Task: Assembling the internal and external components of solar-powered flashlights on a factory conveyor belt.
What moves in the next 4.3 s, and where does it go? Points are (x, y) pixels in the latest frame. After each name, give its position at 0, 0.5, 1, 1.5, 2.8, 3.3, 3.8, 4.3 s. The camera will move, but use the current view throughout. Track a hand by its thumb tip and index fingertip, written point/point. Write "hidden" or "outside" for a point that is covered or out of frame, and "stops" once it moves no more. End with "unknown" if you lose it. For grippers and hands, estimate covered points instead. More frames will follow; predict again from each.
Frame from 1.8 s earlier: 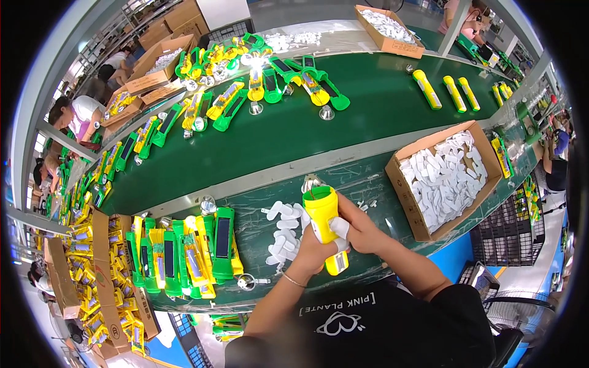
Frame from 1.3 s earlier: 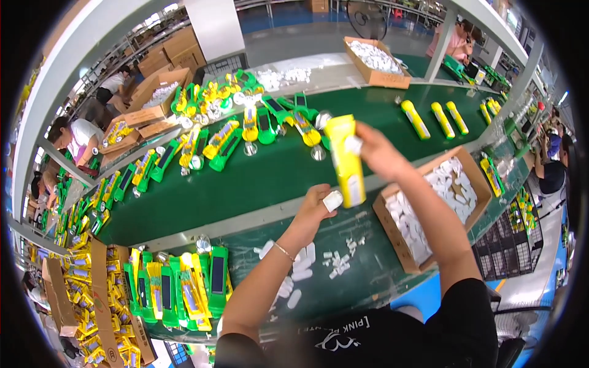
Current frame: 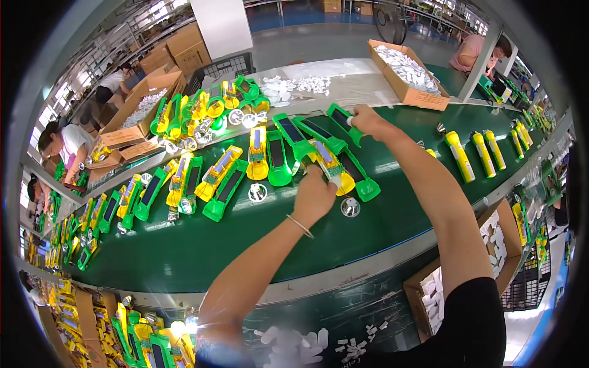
green solar panel shell: (343, 122) (329, 119) (320, 122) (285, 115) (282, 131) (286, 129) (400, 108) (412, 79)
open yellow and green flashlight: (294, 137) (294, 137) (289, 140) (294, 160) (287, 190) (313, 172) stops
left hand: (331, 184)/(320, 175) (336, 187)/(324, 178) (306, 172)/(300, 164) (276, 149)/(268, 147) (295, 170)/(285, 156) (296, 202)/(271, 166) (272, 202)/(273, 187) (301, 193)/(298, 174)
right hand: (349, 121)/(352, 117) (331, 122)/(335, 124) (322, 127)/(331, 120) (282, 116)/(280, 118) (279, 145)/(281, 138) (288, 150)/(286, 146) (400, 112)/(398, 113) (374, 127)/(380, 121)

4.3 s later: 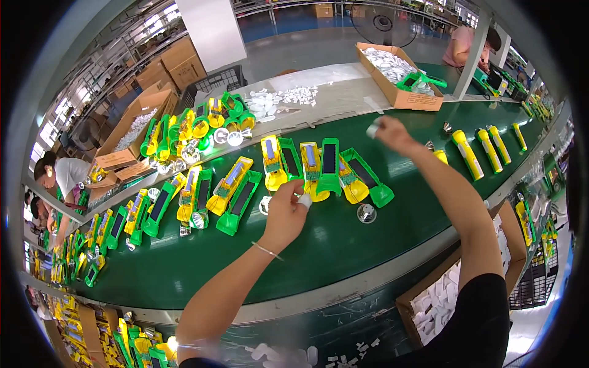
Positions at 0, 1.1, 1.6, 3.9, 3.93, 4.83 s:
open yellow and green flashlight: (360, 178) (356, 166) (383, 160) (119, 343) (116, 343) hidden
open yellow and green flashlight: (321, 168) (329, 158) (338, 151) (114, 344) (114, 339) hidden
open yellow and green flashlight: (282, 162) (282, 162) (282, 162) (282, 162) (282, 162) (301, 157)
open yellow and green flashlight: (235, 193) (235, 193) (235, 193) (235, 193) (235, 193) (248, 181)
left hand: (305, 200)/(302, 182) (338, 202)/(338, 175) (359, 173)/(339, 156) (135, 360)/(119, 348) (135, 361)/(120, 347) (259, 203)/(257, 196)
right hand: (373, 131)/(378, 125) (354, 196)/(358, 158) (375, 194)/(385, 155) (143, 355)/(129, 350) (142, 353)/(128, 348) (312, 161)/(320, 154)

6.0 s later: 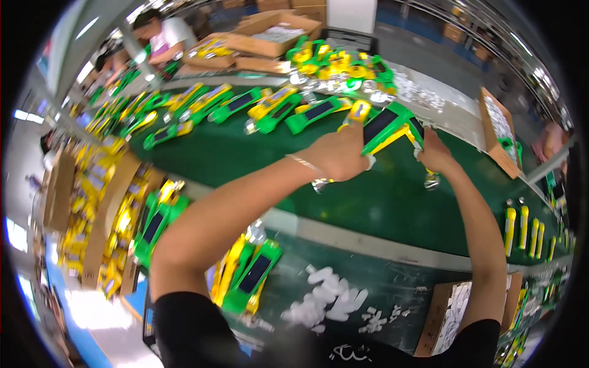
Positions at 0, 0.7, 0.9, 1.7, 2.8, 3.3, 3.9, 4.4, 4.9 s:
open yellow and green flashlight: (415, 133) (140, 353) (163, 337) (197, 312) hidden hidden hidden hidden hidden
open yellow and green flashlight: (382, 129) (184, 342) (193, 329) (201, 330) hidden hidden hidden hidden hidden
yellow and green flashlight: (357, 114) hidden hidden hidden (380, 129) (334, 317) (338, 305) (347, 302) (342, 294)
left hand: (368, 164)/(351, 139) (179, 336)/(178, 326) (190, 331)/(193, 325) (211, 324)/(213, 315) (233, 320)/(229, 312) (340, 293)/(359, 300) (326, 277)/(354, 268) (335, 287)/(354, 278) (336, 284)/(354, 271)
right hand: (419, 153)/(426, 131) (166, 319)/(152, 317) (181, 326)/(179, 325) (200, 318)/(198, 315) (378, 141)/(385, 140) (379, 295)/(357, 274) (344, 313)/(369, 286) (359, 309)/(371, 286) (359, 303)/(365, 285)

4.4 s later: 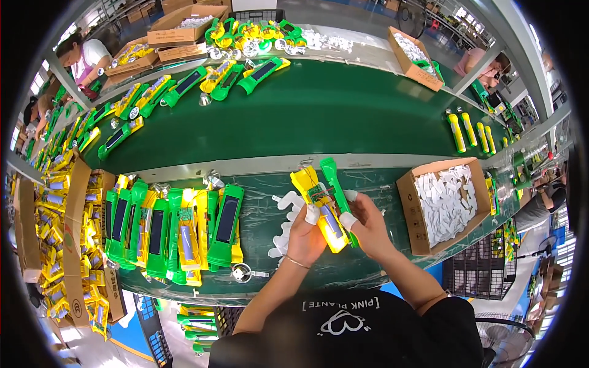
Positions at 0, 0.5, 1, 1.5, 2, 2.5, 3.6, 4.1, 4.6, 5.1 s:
yellow and green flashlight: (329, 204) (320, 203) (278, 180) (315, 189) (319, 187) (321, 191) (319, 192) (321, 192) (315, 192) (312, 190)
left hand: (311, 205)/(324, 193) (310, 201)/(321, 189) (278, 186)/(271, 170) (326, 215)/(310, 182) (333, 215)/(312, 180) (333, 218)/(320, 185) (325, 207)/(317, 182) (324, 214)/(314, 180) (326, 209)/(312, 183) (329, 213)/(315, 182)
right hand: (342, 219)/(343, 195) (340, 213)/(337, 196) (330, 225)/(324, 220) (341, 209)/(338, 201) (335, 191)/(329, 174) (336, 190)/(336, 173) (338, 199)/(336, 183) (340, 198)/(339, 183) (337, 201)/(336, 186) (333, 208)/(336, 186)

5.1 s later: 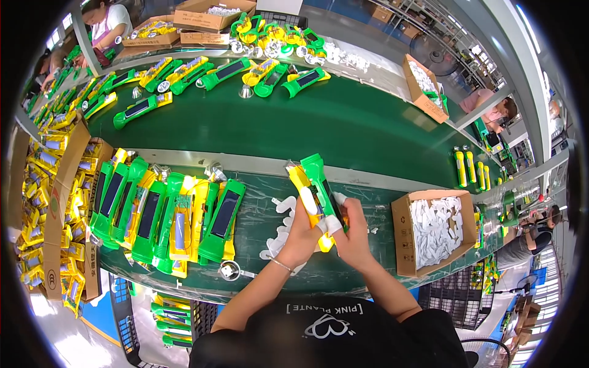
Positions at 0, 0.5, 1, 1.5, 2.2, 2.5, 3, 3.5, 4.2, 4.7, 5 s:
yellow and green flashlight: (315, 198) (313, 200) (316, 204) (316, 208) (311, 205) (302, 209) (296, 205) (334, 250) (311, 223) (317, 228) (325, 230)
left hand: (327, 223)/(318, 190) (309, 203)/(316, 190) (308, 208)/(314, 195) (307, 212)/(309, 196) (323, 225)/(317, 201) (324, 221)/(310, 203) (319, 216)/(303, 202) (342, 262)/(339, 243) (326, 237)/(323, 220) (332, 241)/(330, 225) (342, 253)/(339, 227)
right hand: (332, 219)/(338, 198) (323, 227)/(335, 204) (324, 231)/(336, 207) (324, 235)/(337, 212) (320, 242)/(326, 216) (323, 247)/(325, 230) (312, 257)/(322, 244) (334, 224)/(332, 215) (343, 229)/(340, 226) (340, 235)/(336, 227) (337, 240)/(340, 229)

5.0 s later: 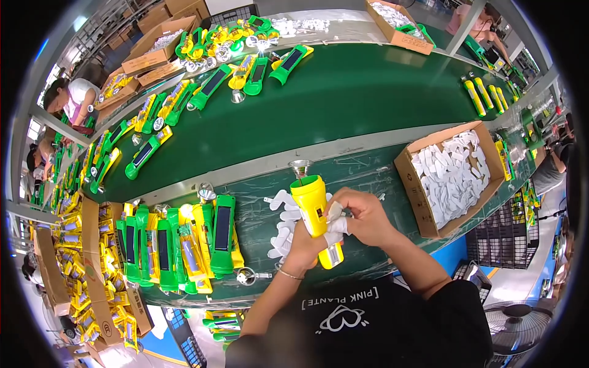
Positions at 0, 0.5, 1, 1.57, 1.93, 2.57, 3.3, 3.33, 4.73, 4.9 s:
yellow and green flashlight: (317, 217) (321, 222) (321, 221) (320, 224) (323, 228) (333, 197) (385, 85) (385, 83) (369, 83) (369, 83)
open yellow and green flashlight: (291, 63) (291, 63) (291, 63) (291, 63) (291, 63) (291, 63) (291, 63) (291, 63) (311, 180) (307, 185)
left hand: (341, 235)/(334, 208) (345, 243)/(339, 216) (345, 240)/(339, 213) (345, 244)/(339, 219) (345, 243)/(338, 218) (351, 211)/(346, 190) (320, 112)/(316, 114) (316, 112)/(313, 113) (300, 176)/(319, 173) (296, 184)/(316, 174)
right hand: (331, 224)/(331, 213) (332, 234)/(336, 219) (335, 225)/(338, 215) (340, 224)/(345, 216) (333, 224)/(329, 194) (333, 181)/(324, 166) (376, 70)/(377, 68) (377, 70)/(381, 65) (329, 188)/(333, 169) (328, 197)/(332, 177)

